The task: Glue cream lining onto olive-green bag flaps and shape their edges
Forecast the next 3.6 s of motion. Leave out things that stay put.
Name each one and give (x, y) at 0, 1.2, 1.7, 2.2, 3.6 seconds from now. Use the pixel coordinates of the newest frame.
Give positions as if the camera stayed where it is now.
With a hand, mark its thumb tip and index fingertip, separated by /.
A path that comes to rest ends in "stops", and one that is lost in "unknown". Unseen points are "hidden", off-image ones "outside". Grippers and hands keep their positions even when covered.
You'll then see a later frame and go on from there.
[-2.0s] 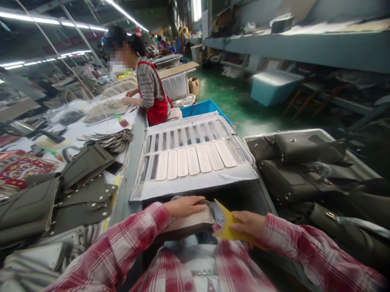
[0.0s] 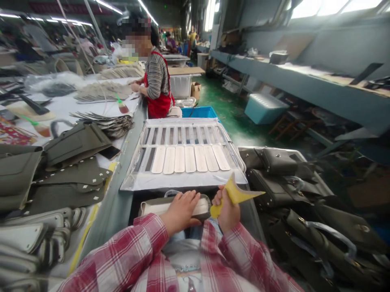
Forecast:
olive-green bag with cream lining: (160, 210) (169, 210) (174, 210) (178, 211) (172, 212)
yellow plastic scraper: (235, 195) (149, 196) (144, 199) (151, 199) (154, 245)
left hand: (199, 222)/(198, 195) (125, 209)/(148, 202) unknown
right hand: (223, 188)/(220, 188) (137, 191)/(149, 190) (126, 201)/(138, 197) (132, 201)/(144, 198) (146, 240)/(153, 243)

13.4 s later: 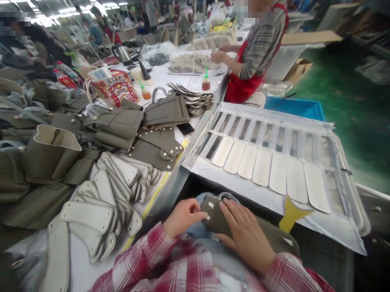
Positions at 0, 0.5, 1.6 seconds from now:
olive-green studded oblong panel: (250, 230) (242, 226) (240, 225)
left hand: (207, 214)/(199, 214) (204, 211)/(198, 208) (226, 239)/(234, 210)
right hand: (217, 233)/(219, 204) (218, 227)/(213, 206) (246, 246)/(249, 217)

